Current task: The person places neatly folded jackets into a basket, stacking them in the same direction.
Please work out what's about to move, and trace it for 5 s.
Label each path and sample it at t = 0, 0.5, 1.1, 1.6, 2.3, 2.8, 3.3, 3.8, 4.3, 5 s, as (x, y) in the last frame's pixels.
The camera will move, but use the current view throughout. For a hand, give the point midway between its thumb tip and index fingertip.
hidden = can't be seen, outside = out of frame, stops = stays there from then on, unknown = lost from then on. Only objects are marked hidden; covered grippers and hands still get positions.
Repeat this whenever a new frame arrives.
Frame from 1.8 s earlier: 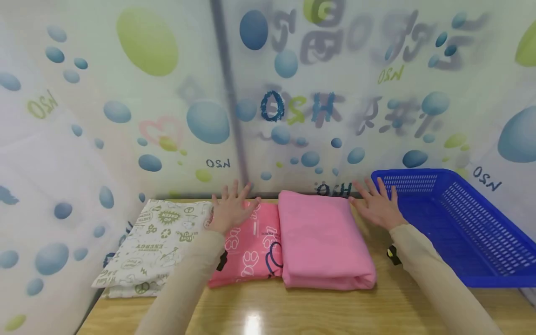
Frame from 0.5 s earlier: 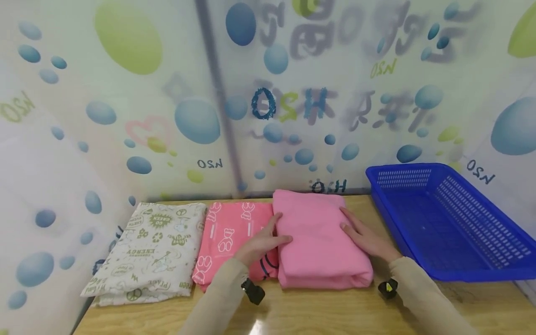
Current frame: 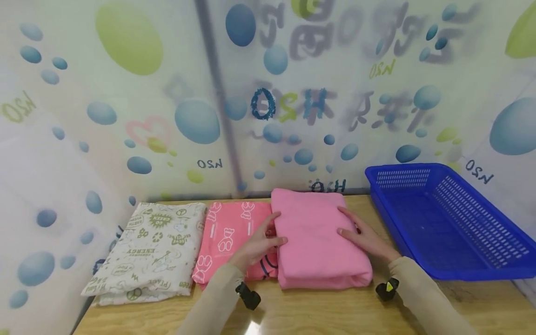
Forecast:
plain light pink folded jacket: (318, 237) (317, 237) (318, 236) (319, 234) (324, 236) (333, 234) (347, 229) (365, 217) (382, 205) (415, 202)
left hand: (279, 225) (278, 225) (276, 224) (277, 220) (280, 219) (287, 217) (299, 215) (318, 203) (336, 189) (369, 196)
right hand: (334, 218) (338, 219) (343, 218) (346, 218) (351, 221) (363, 219) (381, 214) (404, 208) (420, 198) (452, 186)

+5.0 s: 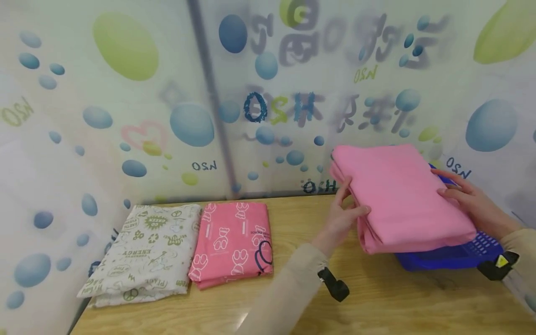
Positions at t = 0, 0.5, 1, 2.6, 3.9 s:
plain light pink folded jacket: (399, 195) (426, 189) (435, 196) (432, 202) (423, 212)
left hand: (356, 190) (385, 188) (393, 200) (396, 203) (367, 212)
right hand: (432, 180) (459, 165) (460, 170) unknown

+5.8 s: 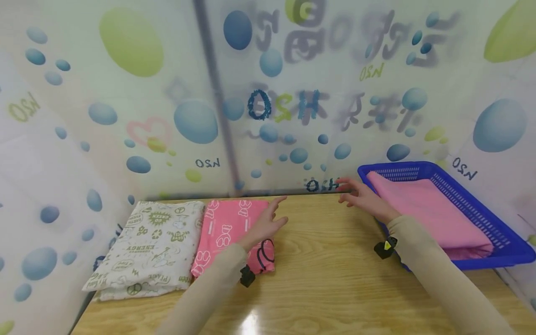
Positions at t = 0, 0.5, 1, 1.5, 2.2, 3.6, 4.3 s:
coral pink cartoon-print folded jacket: (234, 237) (234, 237) (234, 237) (234, 237) (241, 236) (270, 240) (282, 248)
left hand: (283, 206) (262, 212) (237, 218) (214, 231) (220, 233) (236, 236) (249, 241)
right hand: (333, 188) (317, 207) (298, 221) (274, 231) (265, 226) (285, 229) (297, 237)

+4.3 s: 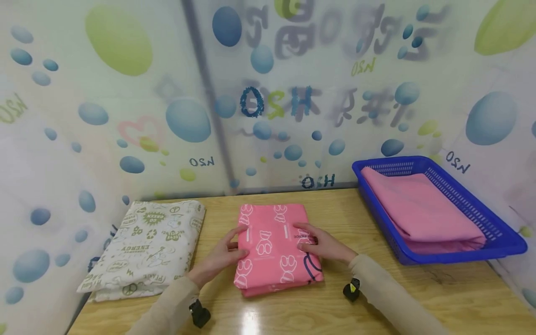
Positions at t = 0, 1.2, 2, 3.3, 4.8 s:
coral pink cartoon-print folded jacket: (276, 246) (312, 235) (332, 215) (365, 192) (411, 193)
left hand: (244, 239) (285, 221) (302, 203) (327, 187) (396, 206)
right hand: (291, 234) (326, 225) (348, 208) (391, 184) unknown

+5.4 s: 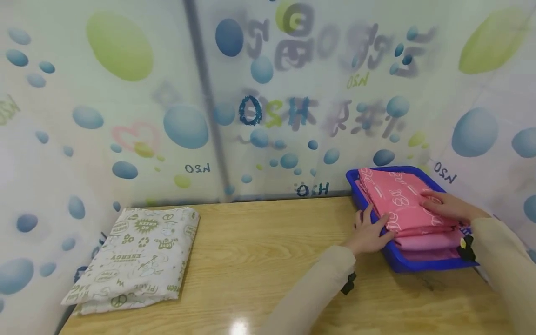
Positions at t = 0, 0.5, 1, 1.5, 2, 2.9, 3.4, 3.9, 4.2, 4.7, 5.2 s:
white folded jacket with green print: (138, 258) (138, 258) (138, 258) (138, 258) (138, 258) (138, 258) (138, 258) (138, 258) (138, 258) (144, 258) (150, 258)
left hand: (388, 222) (357, 244) (328, 255) (305, 251) (282, 243) (251, 244) (222, 236) (185, 237) (163, 242) unknown
right hand: (417, 196) (414, 195) (387, 198) (362, 206) (347, 216) (327, 230) (326, 235) (310, 236) (298, 241) (282, 240) (265, 241)

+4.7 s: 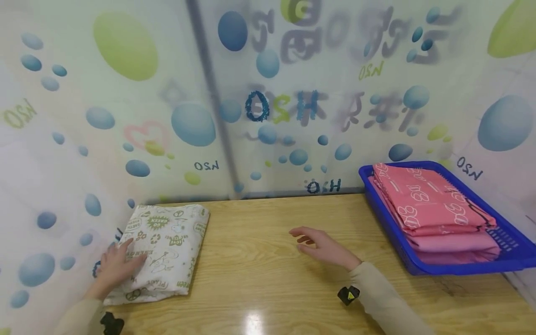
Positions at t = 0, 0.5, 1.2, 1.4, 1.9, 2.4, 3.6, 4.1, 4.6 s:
white folded jacket with green print: (157, 253) (162, 254) (179, 254) (183, 256) (196, 256) (214, 255) (235, 262) (250, 259) (267, 253)
right hand: (289, 239) (273, 239) (267, 244) (265, 244) (256, 241) (238, 229) (260, 233) (277, 234) (293, 231)

